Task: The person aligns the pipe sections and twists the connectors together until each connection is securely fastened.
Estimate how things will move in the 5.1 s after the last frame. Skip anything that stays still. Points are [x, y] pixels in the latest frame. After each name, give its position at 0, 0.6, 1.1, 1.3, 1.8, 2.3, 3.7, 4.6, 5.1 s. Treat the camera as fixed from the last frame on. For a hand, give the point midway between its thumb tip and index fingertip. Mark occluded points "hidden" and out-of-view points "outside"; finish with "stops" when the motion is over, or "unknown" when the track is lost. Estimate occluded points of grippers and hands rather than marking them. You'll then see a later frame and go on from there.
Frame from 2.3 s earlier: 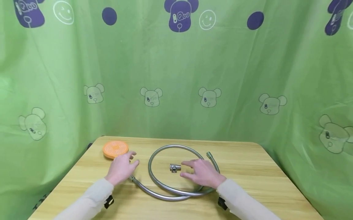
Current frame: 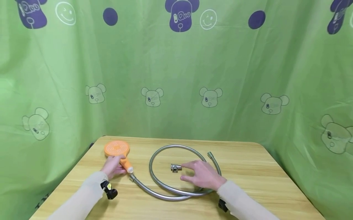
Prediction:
right hand: [189, 170] [187, 171] [184, 170] [184, 170] [183, 171] [175, 172] [157, 176] [148, 182] [147, 184]

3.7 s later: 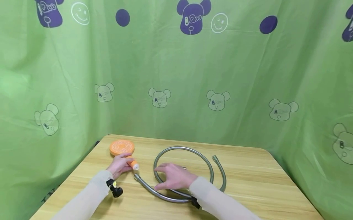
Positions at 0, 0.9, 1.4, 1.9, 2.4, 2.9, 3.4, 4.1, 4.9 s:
orange shower head: [124, 150] [120, 150] [118, 150] [119, 149] [119, 149] [120, 147] [119, 147] [114, 147] [115, 145]
right hand: [163, 177] [153, 183] [152, 184] [153, 186] [153, 188] [154, 187] [154, 187] [153, 185] [152, 182]

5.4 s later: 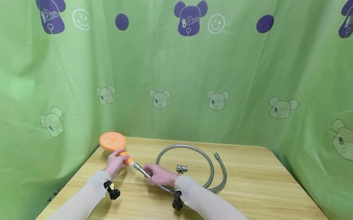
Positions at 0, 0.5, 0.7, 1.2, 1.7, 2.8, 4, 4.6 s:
orange shower head: [115, 145] [115, 144] [115, 144] [114, 143] [113, 143] [112, 141] [111, 139] [110, 137]
right hand: [154, 177] [151, 170] [151, 170] [151, 168] [150, 165] [148, 163] stops

